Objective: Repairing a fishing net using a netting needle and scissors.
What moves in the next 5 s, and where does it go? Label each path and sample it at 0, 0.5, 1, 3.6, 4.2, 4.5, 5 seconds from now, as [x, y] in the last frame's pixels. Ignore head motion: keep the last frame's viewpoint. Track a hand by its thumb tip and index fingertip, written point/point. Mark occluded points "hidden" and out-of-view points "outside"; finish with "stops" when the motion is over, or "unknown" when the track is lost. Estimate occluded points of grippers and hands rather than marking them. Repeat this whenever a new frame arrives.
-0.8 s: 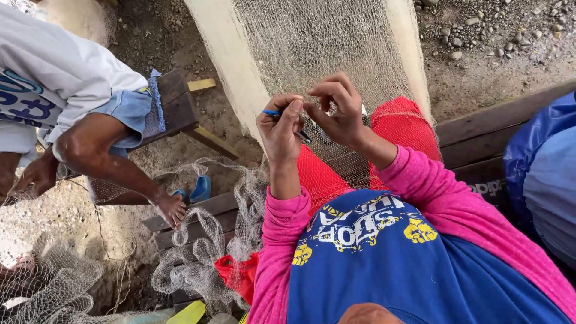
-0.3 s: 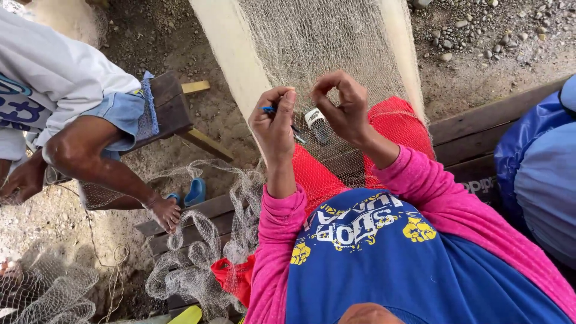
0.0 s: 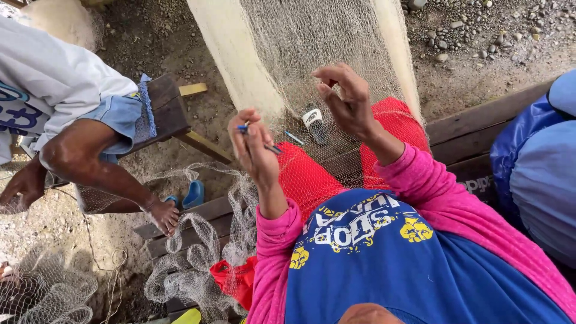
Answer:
blue netting needle: [258, 140] [304, 187] hidden [370, 46] [375, 65] [385, 40] [391, 22]
green-handled scissors: hidden hidden hidden [261, 237] [261, 238] [262, 235] [243, 238]
white mesh fishing net: [311, 76] [306, 86] [313, 96] [299, 102] [297, 86] [296, 76] [297, 52]
left hand: [252, 127]/[253, 112] [302, 180]/[313, 166] [417, 158]/[428, 133] [266, 238]/[263, 236] [266, 244]/[261, 241] [270, 237]/[266, 240] [250, 249]/[249, 249]
right hand: [323, 85]/[316, 77] [318, 100]/[313, 92] [382, 130]/[378, 124] [349, 34]/[366, 47] [348, 44]/[349, 44] [348, 29]/[350, 30] [346, 31]/[350, 27]

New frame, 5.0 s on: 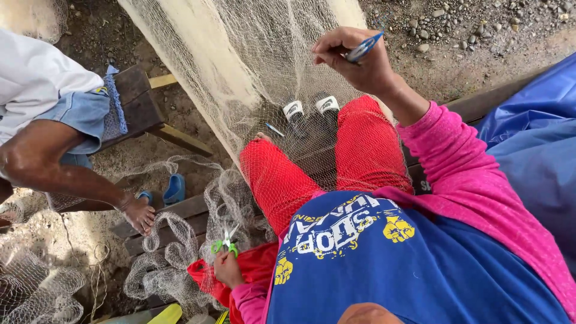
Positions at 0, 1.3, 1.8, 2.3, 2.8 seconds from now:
blue netting needle: [363, 49] [347, 77] [359, 68] [374, 56] [378, 56]
green-handled scissors: [226, 243] [310, 124] [300, 136] [322, 128] [323, 114]
left hand: [233, 254]/[232, 254] [315, 143]/[313, 150] [315, 146]/[308, 141] [331, 148]/[327, 117] [332, 132]/[322, 104]
right hand: [317, 55]/[320, 52] [311, 81]/[312, 78] [316, 75]/[315, 76] [330, 74]/[332, 71] [334, 77]/[335, 72]

